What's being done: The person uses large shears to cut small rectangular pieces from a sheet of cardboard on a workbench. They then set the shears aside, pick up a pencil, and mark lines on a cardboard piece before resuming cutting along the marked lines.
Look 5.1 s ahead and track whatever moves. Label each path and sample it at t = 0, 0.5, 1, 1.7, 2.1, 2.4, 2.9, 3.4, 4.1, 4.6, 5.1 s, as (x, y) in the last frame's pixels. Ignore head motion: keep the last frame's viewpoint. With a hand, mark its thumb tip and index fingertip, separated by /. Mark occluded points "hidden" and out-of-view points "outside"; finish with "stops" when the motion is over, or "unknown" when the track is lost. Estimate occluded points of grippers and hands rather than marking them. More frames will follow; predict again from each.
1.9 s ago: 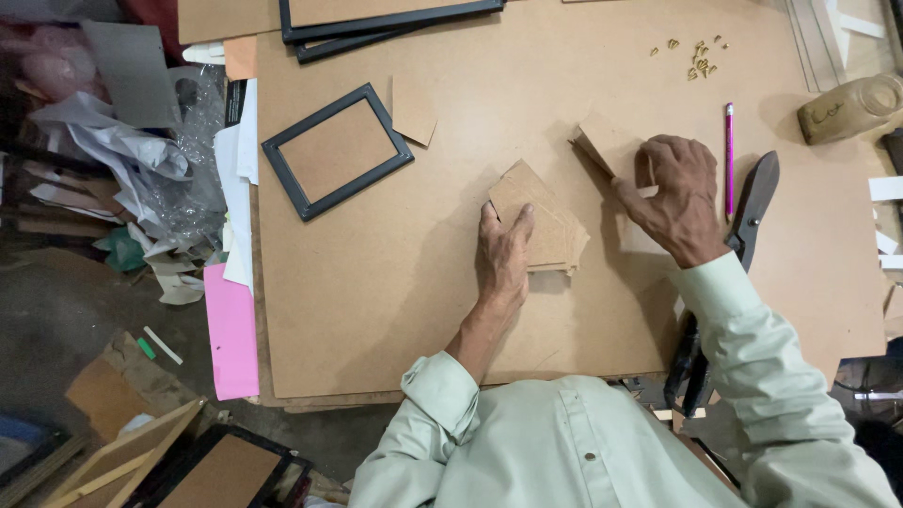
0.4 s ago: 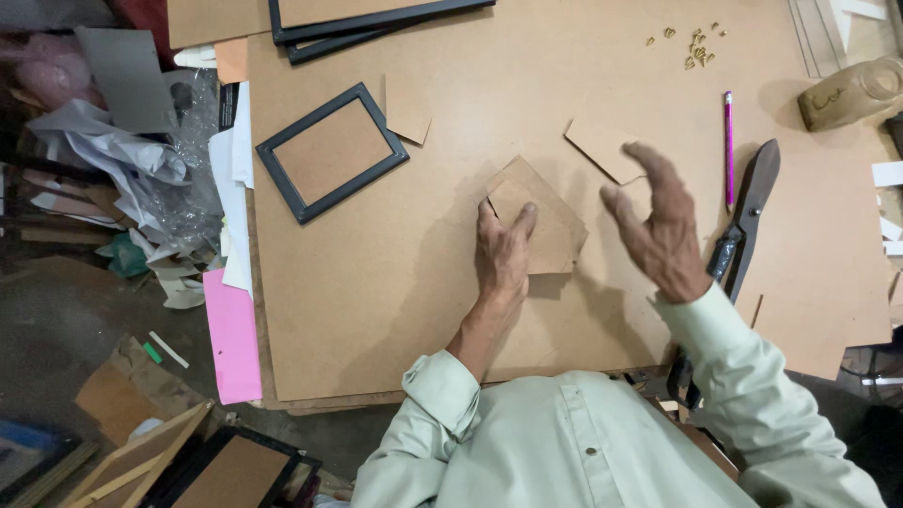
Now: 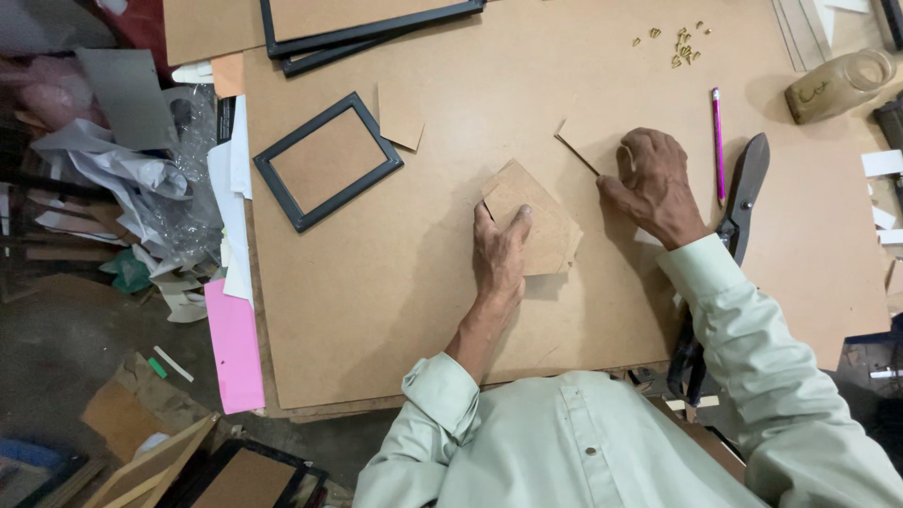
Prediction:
stack of cut cardboard pieces: (532, 220) (531, 221) (507, 223) (576, 196) (583, 229) (611, 223) (616, 98) (575, 90) (594, 114) stops
rectangular cardboard piece: hidden hidden hidden hidden hidden hidden hidden hidden hidden (820, 337) (551, 239)
small pentagonal cardboard piece: (401, 119) (401, 119) (401, 119) (401, 119) (401, 119) (401, 119) (401, 119) (411, 83) (411, 103) stops
angular cut cardboard piece: (593, 144) (592, 143) (556, 176) hidden hidden hidden hidden hidden hidden hidden hidden
left hand: (526, 208)/(502, 197) (529, 211)/(498, 189) (491, 195)/(480, 198) (558, 214)/(512, 164) (566, 244)/(549, 172) (590, 239)/(591, 175) (480, 165)/(441, 132) (437, 113)/(386, 71) (725, 366)/(756, 326) (741, 316)/(733, 284) (535, 255)/(525, 243)
right hand: (606, 182)/(626, 147) (588, 183)/(616, 147) (556, 220)/(586, 177) (600, 244)/(628, 193) (608, 266)/(623, 214) (623, 253)/(636, 217) (616, 114)/(624, 102) (592, 88)/(635, 57) (848, 393)/(886, 404) (898, 373)/outside (620, 150)/(646, 115)

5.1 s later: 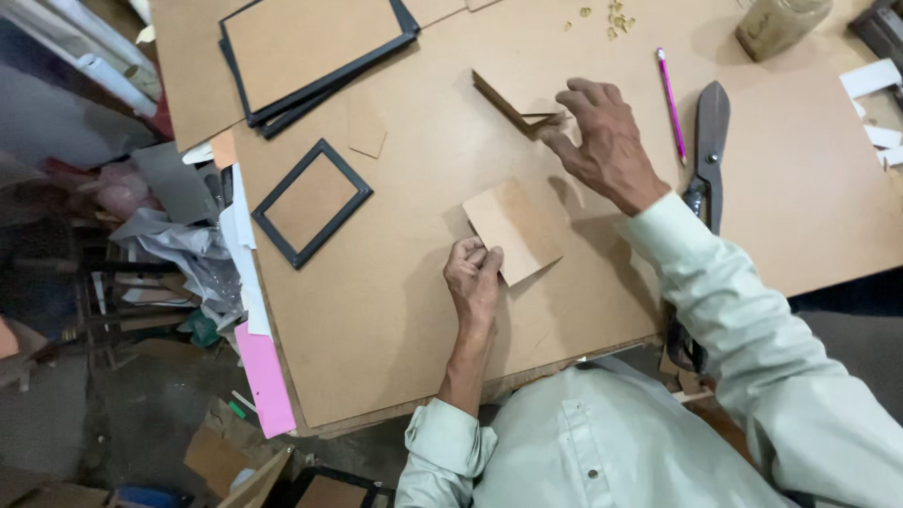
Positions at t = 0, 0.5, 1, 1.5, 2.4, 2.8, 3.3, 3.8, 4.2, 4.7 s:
rectangular cardboard piece: (512, 231) (492, 231) (482, 240) (488, 240) (492, 249) stops
pentagonal cardboard template: hidden (504, 89) (475, 223) (488, 225) (492, 238) stops
left hand: (499, 250)/(490, 240) (476, 257)/(470, 240) (476, 258)/(473, 241) (474, 262)/(469, 245) (448, 252)/(429, 212) (453, 250)/(437, 208) stops
right hand: (546, 135)/(561, 96) (522, 138)/(542, 121) (494, 266)/(495, 228) (576, 228)/(590, 188) (532, 285)/(528, 257) (531, 282)/(527, 259) (527, 279)/(523, 258) (524, 284)/(522, 254) (522, 283)/(518, 254) (515, 287)/(515, 258)

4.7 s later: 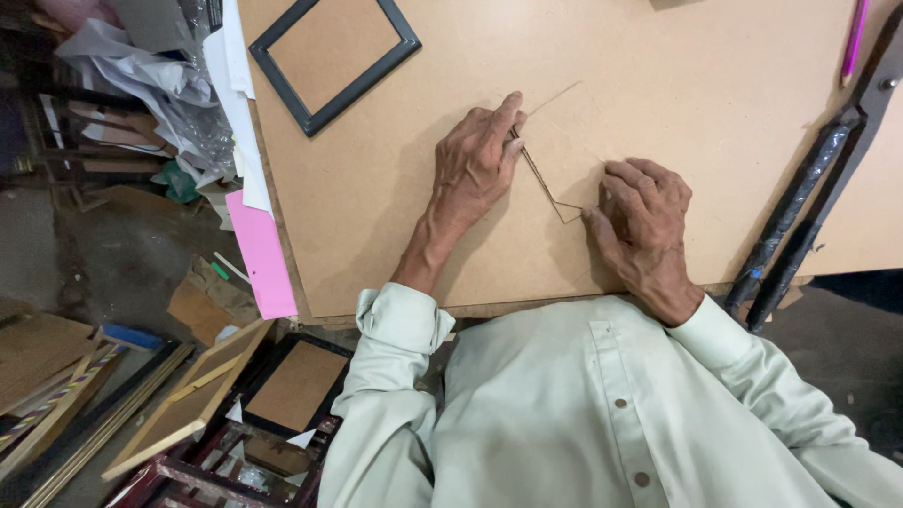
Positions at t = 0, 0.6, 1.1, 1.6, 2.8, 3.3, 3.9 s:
right hand: (588, 213)/(603, 177) (585, 218)/(603, 176) (599, 205)/(609, 171) (603, 202)/(611, 171) (610, 200)/(651, 151) (612, 202)/(642, 152) (609, 201)/(640, 154)

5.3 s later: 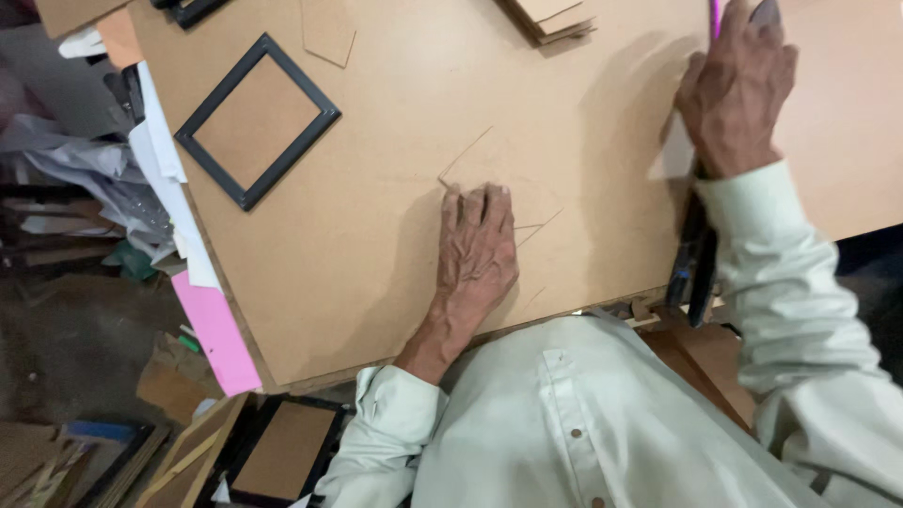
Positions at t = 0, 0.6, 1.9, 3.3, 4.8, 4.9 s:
pink pencil: (715, 18) hidden (486, 127) (639, 283) (497, 274) (469, 255)
left hand: (507, 234)/(504, 190) (511, 234)/(505, 193) (510, 231)/(504, 197) (502, 234)/(515, 194) (500, 184)/(504, 178) (516, 184)/(516, 177)
right hand: (712, 71)/(730, 15) (724, 63)/(728, 27) (479, 148)/(472, 143) (605, 265)/(596, 259) (498, 242)/(489, 229) (476, 231)/(471, 221)

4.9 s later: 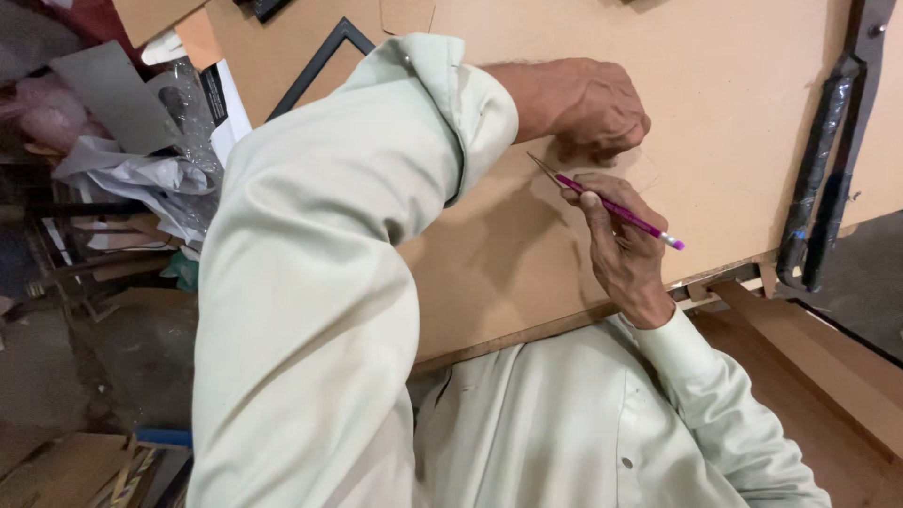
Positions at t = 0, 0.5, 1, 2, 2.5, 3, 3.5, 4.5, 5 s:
large black metal shears: (847, 102) (847, 102) (847, 102) (847, 102) (847, 102) (847, 102) (847, 102) (781, 204) (711, 286)
pink pencil: (615, 209) (576, 192) (570, 187) (612, 93) (556, 96) (780, 28) (781, 53) (809, 50) (809, 50)
rectangular cardboard piece: (590, 164) (590, 164) (590, 164) (590, 164) (590, 164) (590, 164) (590, 164) (593, 155) (618, 164)
pentagonal cardboard template: (593, 159) (593, 159) (593, 159) (593, 159) (593, 159) (593, 159) (598, 164) (431, 204) (431, 204)
left hand: (612, 148)/(611, 140) (608, 136)/(605, 134) (613, 137)/(604, 135) (599, 219)/(584, 196) (609, 230)/(594, 222) (605, 205)/(601, 180) (574, 165)/(593, 158) (611, 200)/(541, 119) (614, 162)/(602, 105)
right hand: (588, 193)/(580, 184) (558, 176)/(556, 171) (552, 173)/(551, 167) (580, 111)/(575, 106) (541, 123)/(547, 130) (753, 21)/(748, 38) (839, 47)/(849, 26) (736, 314)/(743, 295) (675, 389)/(673, 371)

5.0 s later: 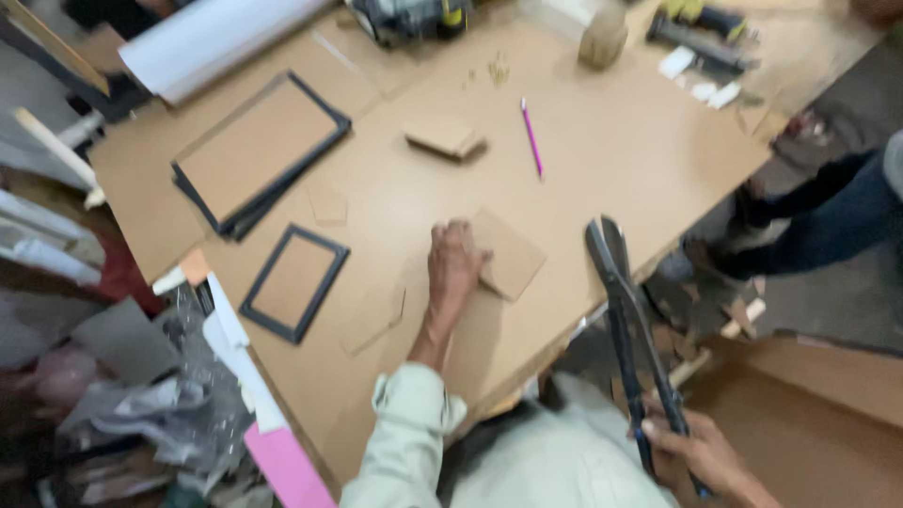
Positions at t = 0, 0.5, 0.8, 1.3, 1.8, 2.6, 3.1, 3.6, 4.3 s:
large black metal shears: (631, 325) (610, 356) (601, 348) (595, 344) (590, 343) (591, 345) (609, 356) (625, 377) (618, 373)
rectangular cardboard piece: (501, 254) (522, 248) (522, 254) (524, 256) (524, 253) (534, 261) (522, 284) (535, 272) (547, 267)
left hand: (492, 252)/(466, 220) (490, 230)/(482, 217) (495, 235)/(489, 223) (497, 238)/(491, 226) (516, 245)/(494, 218) (517, 250)/(506, 226) (518, 255)/(516, 212) (546, 309)/(501, 274) (533, 280)/(523, 256)
right hand: (647, 426)/(646, 414) (642, 471)/(632, 453) (624, 453)/(620, 424) (617, 448)/(615, 411) (608, 445)/(606, 420) (596, 429)/(601, 437) (623, 445)/(627, 461) (647, 475)/(647, 477) (645, 479)/(640, 434)

